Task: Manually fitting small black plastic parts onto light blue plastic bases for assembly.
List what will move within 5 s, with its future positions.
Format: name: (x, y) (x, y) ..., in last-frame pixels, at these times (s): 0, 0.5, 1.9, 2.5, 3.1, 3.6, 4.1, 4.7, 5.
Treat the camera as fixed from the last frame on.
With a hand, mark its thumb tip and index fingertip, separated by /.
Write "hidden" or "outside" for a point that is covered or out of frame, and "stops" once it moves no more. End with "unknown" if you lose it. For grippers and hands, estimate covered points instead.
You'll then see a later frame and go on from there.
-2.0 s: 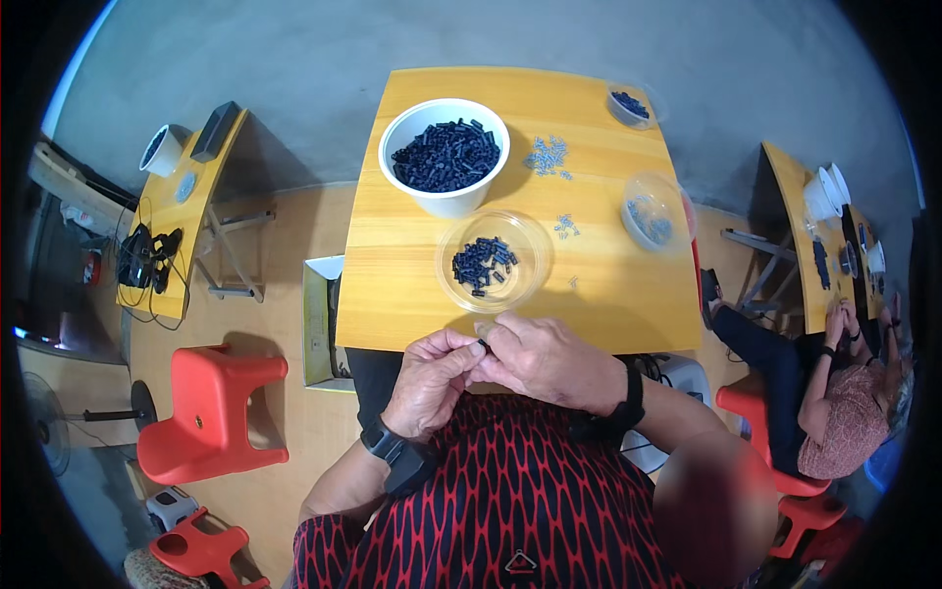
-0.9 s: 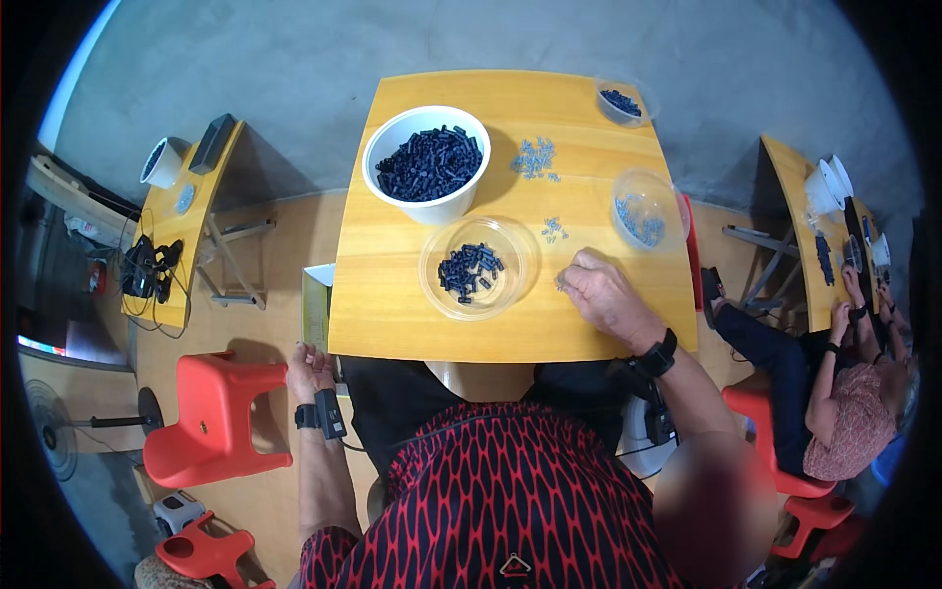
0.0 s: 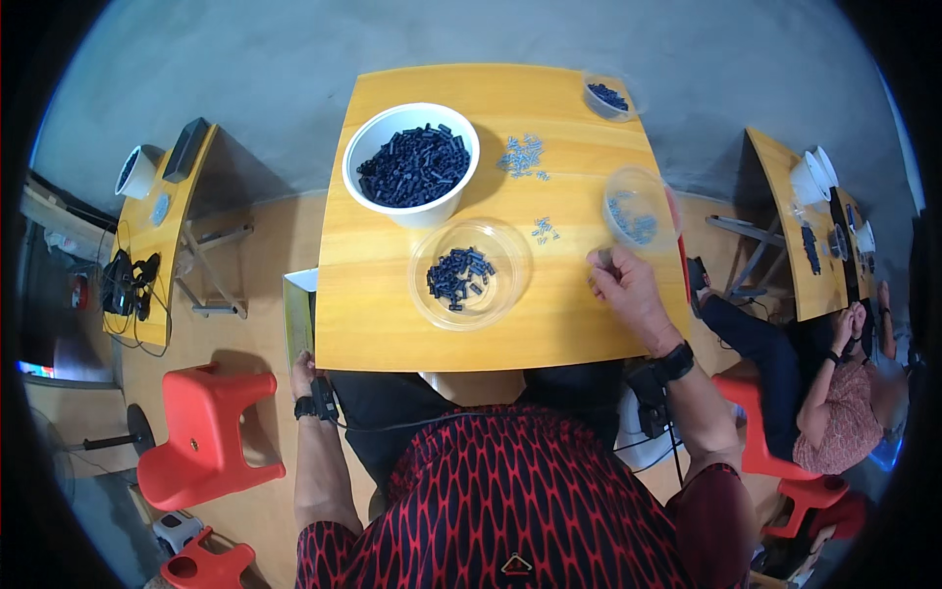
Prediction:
tiny light blue piece: hidden hidden hidden hidden hidden hidden (537, 305) (470, 332) (469, 344)
small black plastic sleeve: hidden hidden hidden hidden hidden hidden (460, 315) (463, 334) (467, 345)
left hand: (302, 348)/(308, 351) (305, 356)/(313, 352) (319, 353)/(324, 347) (307, 358)/(306, 356) (457, 295)/(463, 290) (475, 284)/(475, 277) (444, 311)/(452, 300) (445, 332)/(449, 330) (458, 348)/(452, 344)
right hand: (595, 271)/(594, 268) (601, 269)/(600, 267) (592, 276)/(597, 272) (578, 277)/(581, 279) (580, 286)/(584, 286) (576, 288)/(579, 285) (546, 307)/(544, 295) (480, 332)/(484, 325) (484, 341)/(492, 336)

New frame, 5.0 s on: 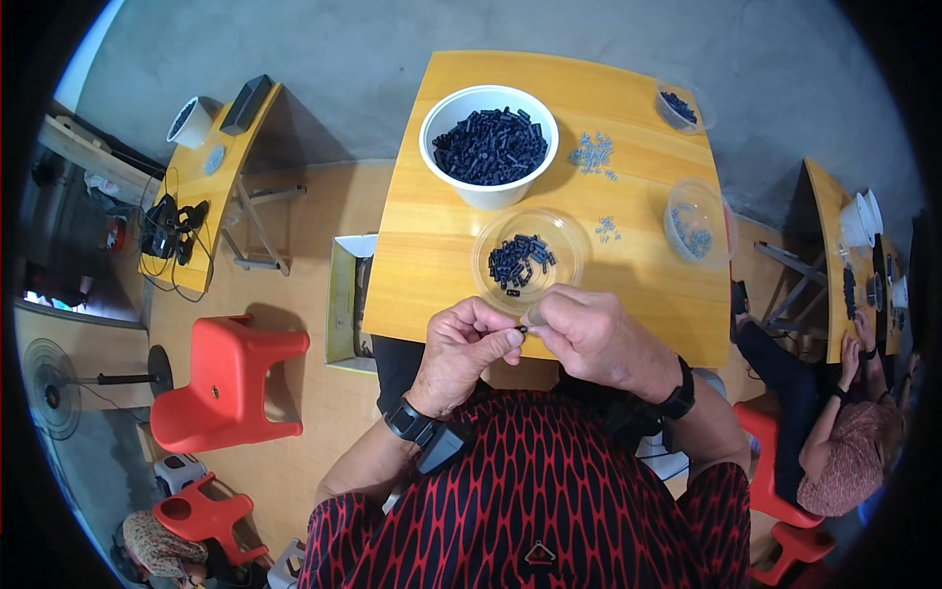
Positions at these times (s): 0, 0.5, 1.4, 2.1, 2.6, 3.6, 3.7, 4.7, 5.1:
tiny light blue piece: (527, 328) (520, 329) (473, 301) (496, 312) hidden hidden hidden hidden hidden
small black plastic sleeve: (521, 330) (515, 332) (471, 303) (493, 315) (511, 318) (513, 324) (513, 324) (516, 323) (513, 340)
small black plastic cap: hidden hidden hidden (519, 301) (515, 307) (519, 313) (518, 313) (523, 326) (519, 346)
left hand: (513, 331)/(506, 326) (511, 335)/(501, 334) (465, 309)/(465, 298) (486, 317)/(487, 307) (506, 325)/(505, 314) (507, 330)/(510, 322) (508, 330)/(510, 321) (504, 327)/(510, 320) (508, 347)/(509, 340)
right hand: (540, 328)/(550, 323) (538, 333)/(539, 326) (541, 281)/(545, 281) (527, 295)/(525, 293) (527, 304)/(521, 301) (529, 310)/(520, 306) (527, 310)/(518, 307) (514, 348)/(516, 315) (513, 363)/(519, 343)

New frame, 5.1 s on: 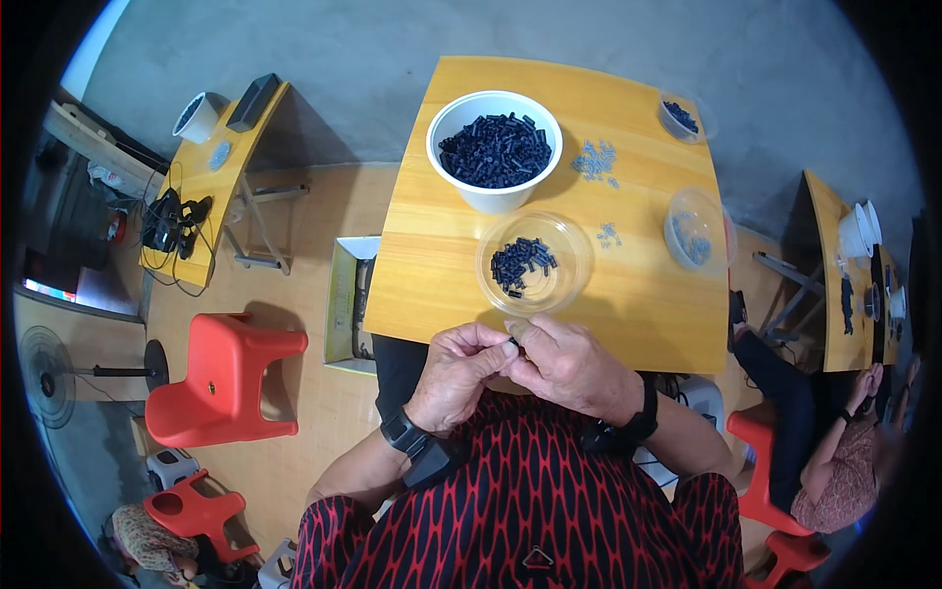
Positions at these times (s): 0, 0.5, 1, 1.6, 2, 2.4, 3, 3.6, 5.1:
small black plastic sleeve: (514, 342) (483, 326) hidden hidden hidden hidden hidden hidden hidden
left hand: (508, 349)/(509, 342) (469, 330)/(467, 326) (334, 312)/(332, 314) (357, 276)/(342, 263) (393, 275)/(369, 255) (393, 277)/(369, 258) (398, 277)/(377, 257) (402, 273)/(391, 256) (531, 276)/(539, 269)
right hand: (512, 364)/(519, 345) (506, 349)/(508, 329) (564, 268)/(559, 267) (698, 232)/(703, 219) (680, 246)/(681, 221) (657, 240)/(653, 227) (631, 257)/(629, 257) (630, 258)/(632, 256) (616, 305)/(620, 302)

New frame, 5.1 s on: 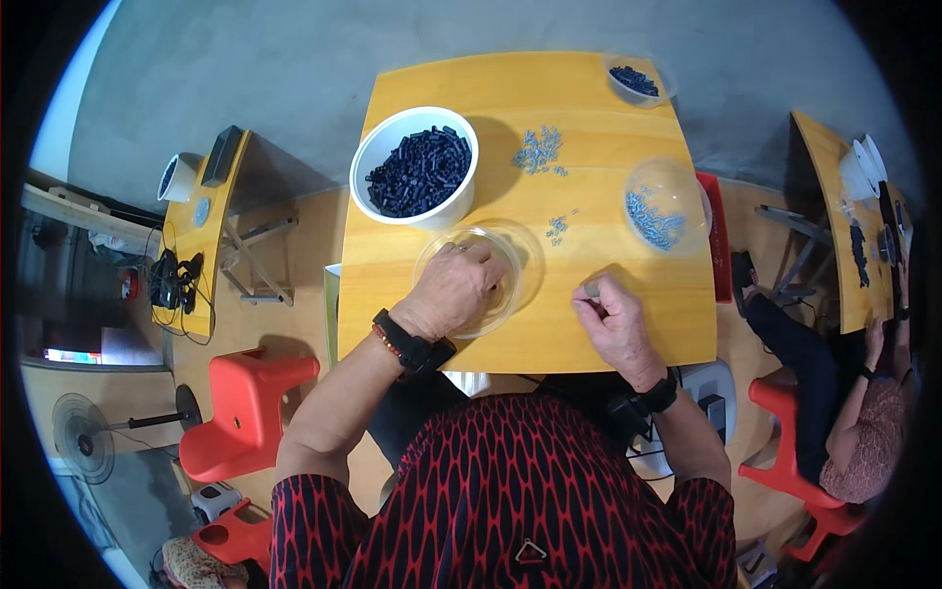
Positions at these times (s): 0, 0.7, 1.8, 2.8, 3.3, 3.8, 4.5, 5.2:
small black plastic sleeve: hidden hidden hidden (472, 294) (437, 322) (448, 337) (457, 352) (454, 351)
left hand: (485, 285)/(492, 277) (486, 290)/(491, 281) (463, 279)/(467, 274) (469, 304)/(469, 294) (421, 322)/(425, 314) (435, 342)/(432, 334) (448, 355)/(442, 353) (447, 358)/(442, 351)
right hand: (580, 302)/(583, 298) (572, 204)/(552, 190) (589, 257)/(584, 248) (538, 325)/(534, 318) (477, 335)/(471, 324) (459, 338)/(462, 331) (472, 356)/(475, 346) (471, 322)/(476, 317)

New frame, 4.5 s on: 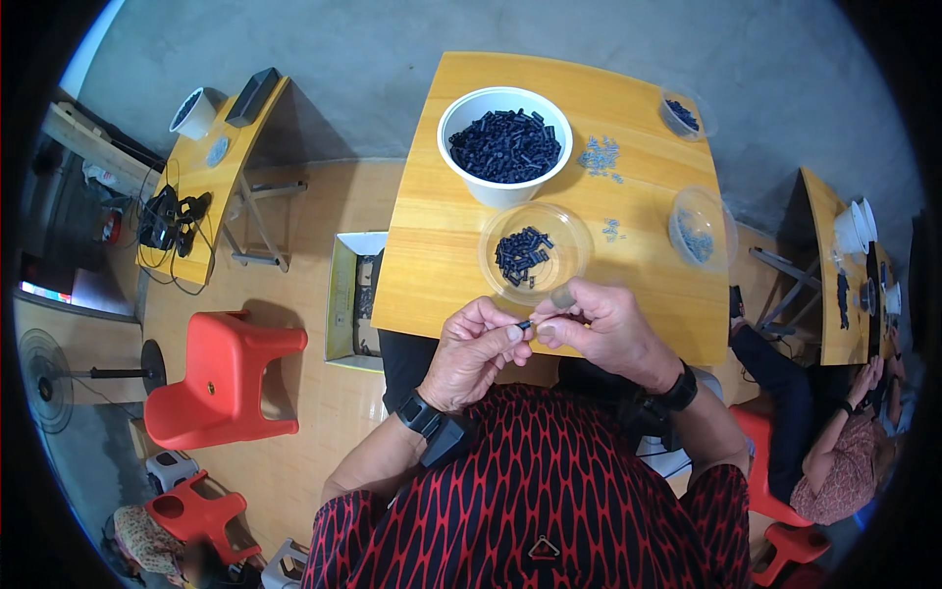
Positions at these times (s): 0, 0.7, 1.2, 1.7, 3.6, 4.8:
tiny light blue piece: (530, 322) (517, 326) (492, 314) (486, 310) hidden hidden
small black plastic sleeve: (524, 325) (513, 327) (489, 316) (483, 311) (515, 307) (524, 309)
left hand: (513, 328)/(508, 326) (505, 333)/(500, 326) (478, 322)/(481, 309) (476, 317)/(478, 308) (508, 313)/(512, 305) (511, 308)/(521, 306)
right hand: (544, 329)/(547, 320) (545, 297)/(548, 293) (540, 278)/(540, 272) (539, 278)/(541, 272) (527, 298)/(520, 287) (526, 325)/(525, 300)

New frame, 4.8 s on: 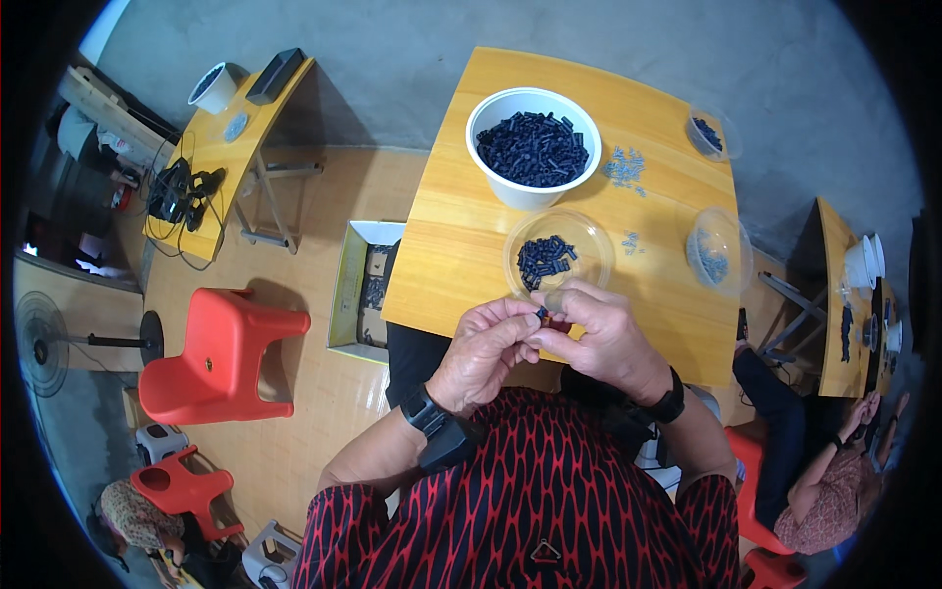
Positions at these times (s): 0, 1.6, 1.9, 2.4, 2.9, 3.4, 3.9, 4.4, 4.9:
small black plastic sleeve: (540, 315) (537, 350) hidden hidden hidden hidden hidden hidden hidden
small black plastic cap: (545, 320) (541, 356) hidden hidden hidden hidden hidden hidden hidden
small black plastic sleeve: hidden hidden hidden hidden hidden (561, 324) (575, 356) (559, 352) (551, 329)
tiny light blue piece: hidden hidden hidden hidden hidden hidden (645, 251) (618, 280) (578, 319)
left hand: (527, 313)/(537, 311) (528, 350)/(532, 349) (528, 347)/(528, 349) (343, 294)/(335, 290) (344, 289)/(330, 281) (558, 338)/(554, 321) (571, 358)/(571, 351) (556, 356)/(557, 346) (548, 336)/(547, 325)
right hand: (541, 331)/(543, 306) (530, 373)/(549, 359) (526, 370)/(539, 355) (568, 267)/(564, 267) (560, 278)/(563, 274) (574, 332)/(583, 324) (649, 265)/(648, 257) (637, 269)/(641, 268) (584, 321)/(580, 313)

